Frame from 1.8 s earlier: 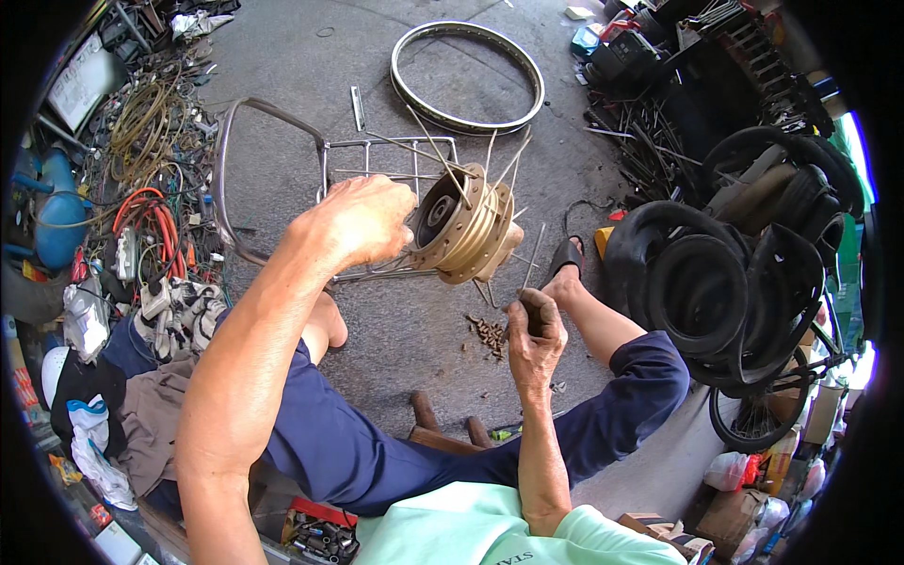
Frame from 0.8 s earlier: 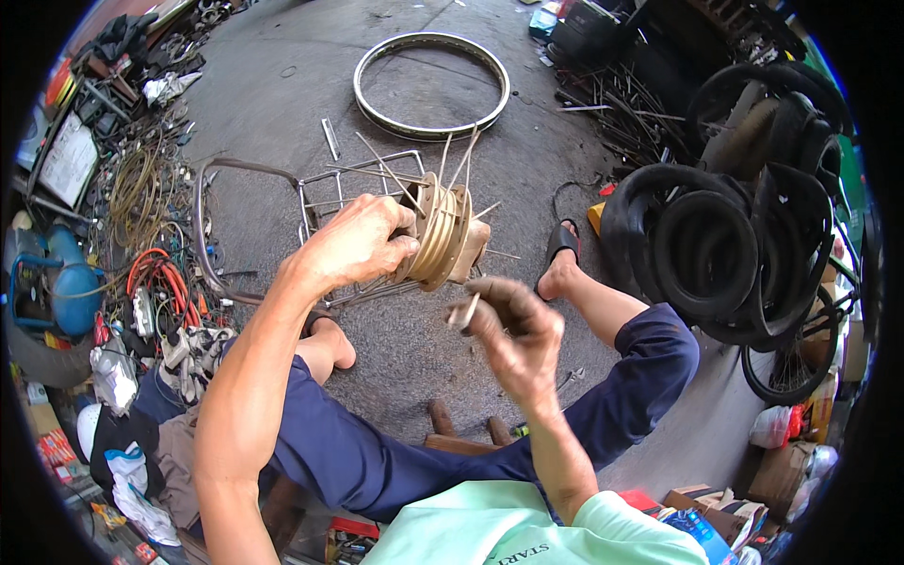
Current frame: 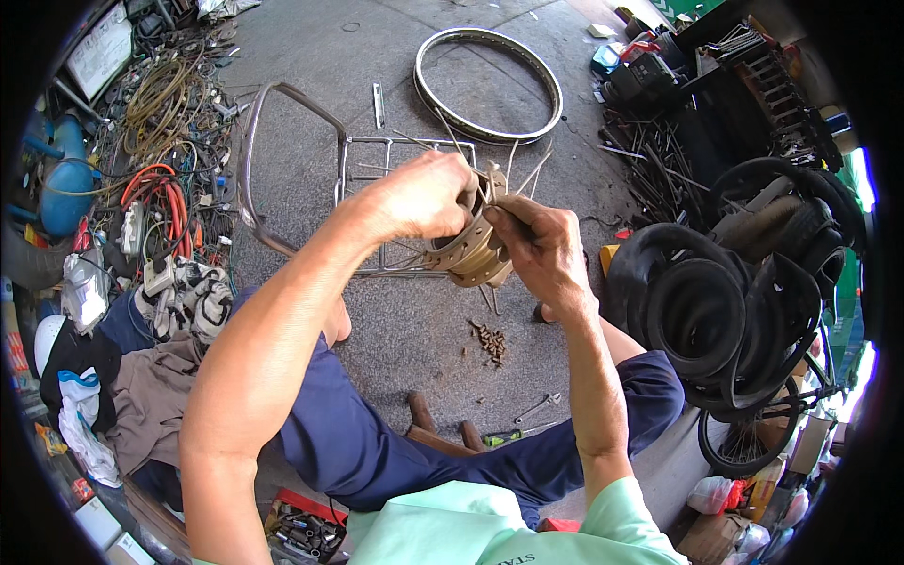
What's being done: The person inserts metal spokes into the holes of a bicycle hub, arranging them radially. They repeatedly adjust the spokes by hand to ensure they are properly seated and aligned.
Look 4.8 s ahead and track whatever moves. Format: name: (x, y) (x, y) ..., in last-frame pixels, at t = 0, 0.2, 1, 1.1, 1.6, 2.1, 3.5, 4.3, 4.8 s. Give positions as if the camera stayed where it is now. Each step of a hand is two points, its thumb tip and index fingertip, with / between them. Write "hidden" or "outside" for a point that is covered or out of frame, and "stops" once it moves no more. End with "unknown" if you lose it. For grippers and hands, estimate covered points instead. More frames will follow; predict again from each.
tan metal wheel hub with spokes: (470, 237) (472, 238) (475, 230) (483, 228) (496, 229) (514, 237) (498, 235) (492, 235) (483, 235)
thin metal spoke: (480, 206) (471, 181) (473, 195) (485, 214) (485, 209) (480, 223) (449, 222) (471, 250) (494, 271)
left hand: (459, 220)/(458, 209) (479, 200)/(485, 179) (461, 162)/(459, 161) (466, 161)/(461, 159) (469, 148)/(463, 140) (445, 168)/(423, 167) (416, 163)/(402, 170) (468, 257)/(460, 217) (442, 255)/(439, 229)
right hand: (487, 217)/(486, 206) (479, 218)/(481, 216) (511, 229)/(501, 209) (522, 234)/(523, 232) (500, 276)/(502, 259) (490, 278)/(493, 261) (480, 280)/(484, 262) (500, 290)/(506, 283) (533, 301)/(538, 293)

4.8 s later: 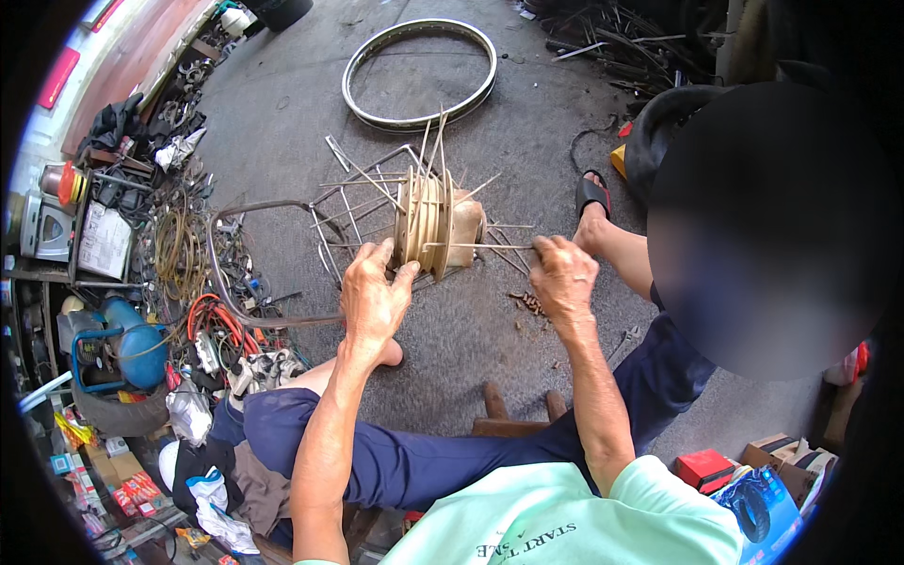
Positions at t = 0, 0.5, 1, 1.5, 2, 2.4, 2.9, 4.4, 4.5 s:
tan metal wheel hub with spokes: (436, 225) (436, 223) (441, 234) (450, 201) (416, 160) (409, 145) (442, 169) (449, 203) (453, 201)
thin metal spoke: (480, 246) (491, 261) (497, 274) (505, 228) (451, 205) (448, 188) (468, 219) (478, 267) (481, 264)
thin metal spoke: hidden hidden hidden hidden (491, 237) (486, 232) (489, 249) (498, 175) (497, 165)
left hand: (408, 263)/(395, 242) (407, 290)/(391, 257) (417, 295)/(399, 265) (432, 247)/(411, 242) (394, 168)/(373, 176) (387, 153)/(376, 162) (418, 174)/(402, 176) (405, 220)/(405, 194) (405, 225)/(409, 196)
right hand: (533, 255)/(536, 244) (525, 300)/(535, 294) (522, 281)/(523, 272) (515, 299)/(520, 295) (508, 294)/(510, 293) (506, 263)/(508, 259) (508, 280)/(512, 278) (554, 223)/(567, 219) (553, 206)/(566, 204)

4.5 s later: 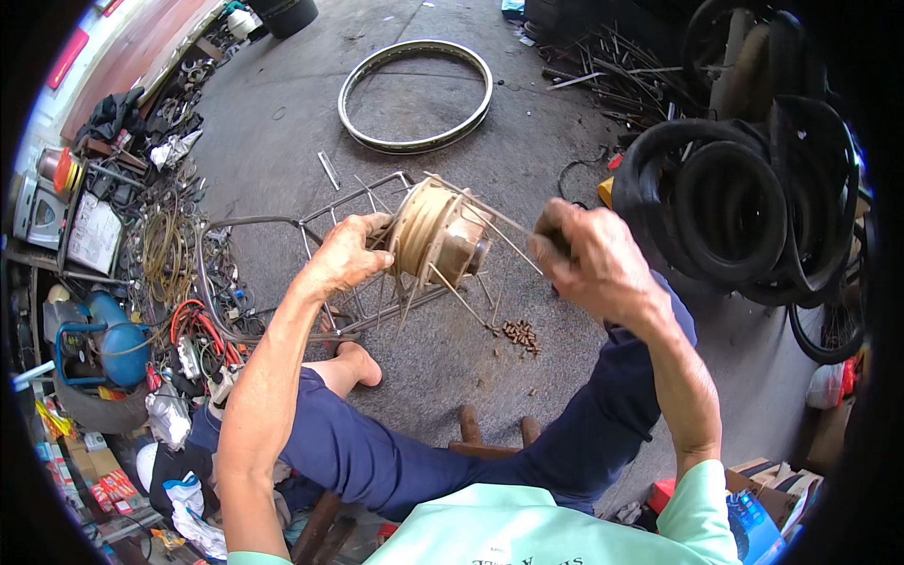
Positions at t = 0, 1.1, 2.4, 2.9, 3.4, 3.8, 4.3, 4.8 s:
tan metal wheel hub with spokes: (436, 233) (498, 259) (419, 247) (422, 245) (421, 248) (427, 235) (407, 240) (421, 231)
thin metal spoke: (460, 297) hidden (475, 276) (470, 287) (469, 287) hidden hidden hidden
thin metal spoke: (480, 205) (539, 201) (427, 205) (443, 213) (429, 241) hidden hidden hidden
left hand: (388, 255)/(394, 226) (453, 279)/(470, 274) (402, 245)/(401, 226) (399, 250)/(397, 227) (401, 251)/(399, 232) (397, 245)/(399, 234) (377, 263)/(386, 250) (387, 262)/(392, 245)
right hand: (532, 248)/(545, 246) (543, 225)/(538, 240) (483, 213)/(491, 233) (495, 223)/(512, 237) (482, 245)/(496, 259) (465, 316)/(474, 311) (389, 298)/(397, 292) (386, 287)/(399, 277)

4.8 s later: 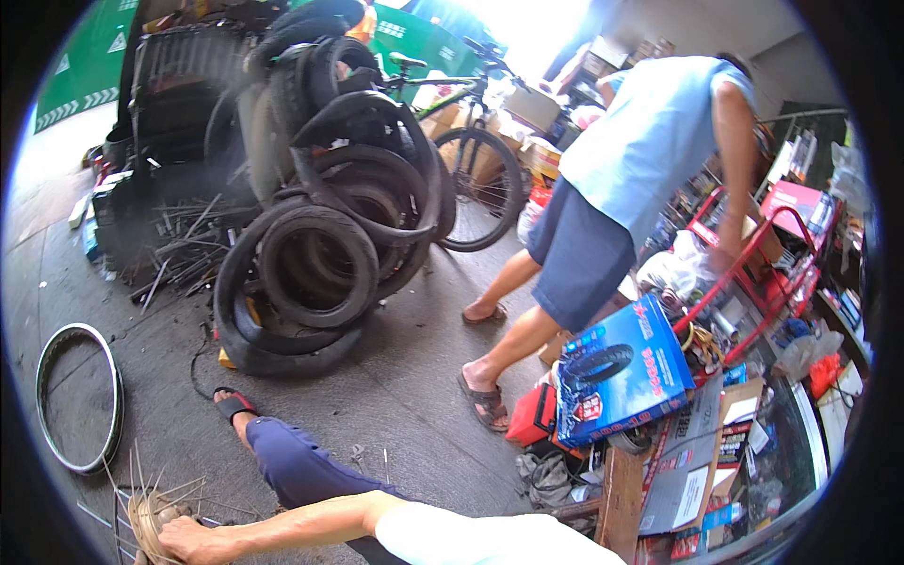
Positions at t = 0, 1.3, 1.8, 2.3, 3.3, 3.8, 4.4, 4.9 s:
thin metal spoke: hidden hidden hidden hidden (217, 541) (210, 538) (200, 530) (197, 530)
right hand: outside/(182, 563) (186, 524)/(184, 516) (178, 530)/(175, 523) (158, 551)/(153, 545) (267, 523)/(273, 519) (275, 520)/(283, 517) stops

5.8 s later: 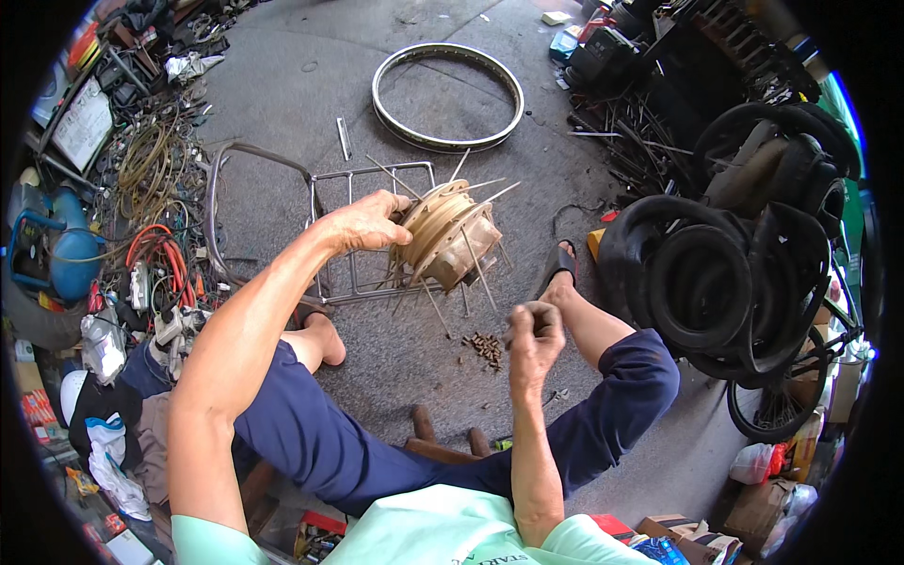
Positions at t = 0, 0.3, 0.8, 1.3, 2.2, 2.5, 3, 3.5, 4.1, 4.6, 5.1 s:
tan metal wheel hub with spokes: (446, 236) (447, 235) (468, 245) (464, 234) (457, 234) stops
thin metal spoke: (480, 271) (494, 269) (516, 271) (499, 264) (500, 265) (506, 270) (500, 270) (498, 266) (495, 255) (498, 262) (495, 253)
thin metal spoke: (523, 292) (503, 267) (591, 237) (513, 249) (509, 248) (545, 249) (477, 289) (478, 275) (458, 239) stops
left hand: (409, 242)/(415, 217) (405, 240)/(412, 215) (437, 249)/(435, 232) (435, 226)/(431, 207) (417, 233)/(416, 216) stops
right hand: (524, 309)/(527, 312) (498, 333)/(507, 325) (543, 286)/(550, 292) (512, 295)/(523, 301) (525, 297)/(536, 300) (543, 294)/(547, 299) (487, 345)/(495, 348) (492, 317)/(501, 319) (478, 288)/(487, 290) (474, 293)/(475, 278) (477, 291)/(487, 288)

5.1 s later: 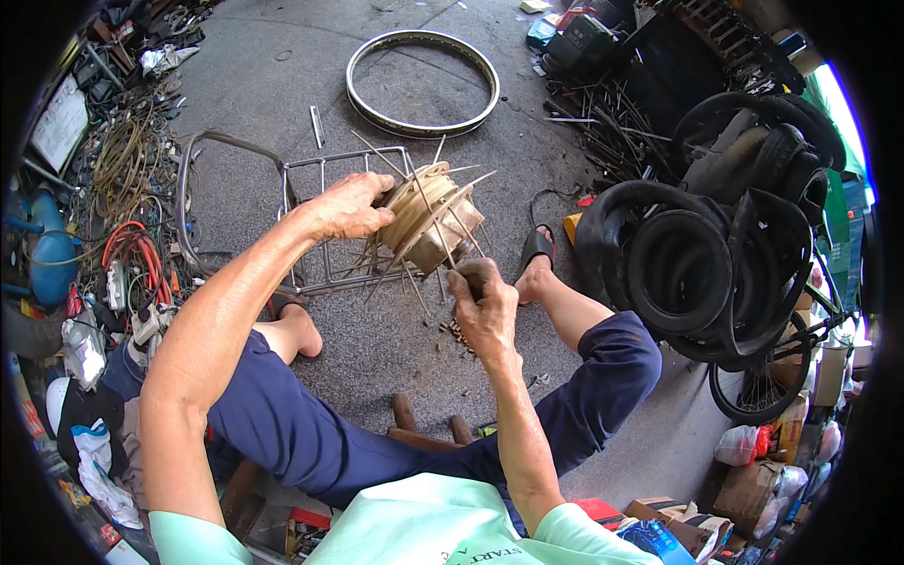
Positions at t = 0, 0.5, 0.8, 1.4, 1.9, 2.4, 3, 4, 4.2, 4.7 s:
tan metal wheel hub with spokes: (431, 219) (426, 219) (414, 230) (412, 232) (423, 220) (424, 215) (419, 226) (428, 220) stops
thin metal spoke: (470, 236) (479, 262) (484, 279) (472, 261) (461, 244) (466, 258) (460, 270) (474, 256) stops
thin metal spoke: (434, 220) (412, 206) (370, 170) (360, 126) (430, 156) (465, 171) (463, 181) (467, 176) stops
thin metal spoke: hidden hidden hidden hidden hidden hidden hidden (542, 262) (548, 205) (478, 158)
left hand: (386, 217)/(387, 196) (377, 219)/(382, 198) (376, 223)/(386, 203) (376, 222)/(384, 199) (376, 223)/(379, 203) (378, 221)/(371, 207) (362, 244)/(363, 223) (386, 225)/(377, 207) (392, 219)/(382, 197) (401, 236)/(381, 212)
right hand: (452, 275)/(462, 271) (437, 244)/(450, 237) (406, 195)/(428, 199) (378, 154)/(382, 147) (440, 130)/(452, 135) (507, 266)/(503, 270) (441, 297)/(445, 293) (581, 261)/(574, 258) (585, 211)/(578, 202) (510, 135)/(514, 136)

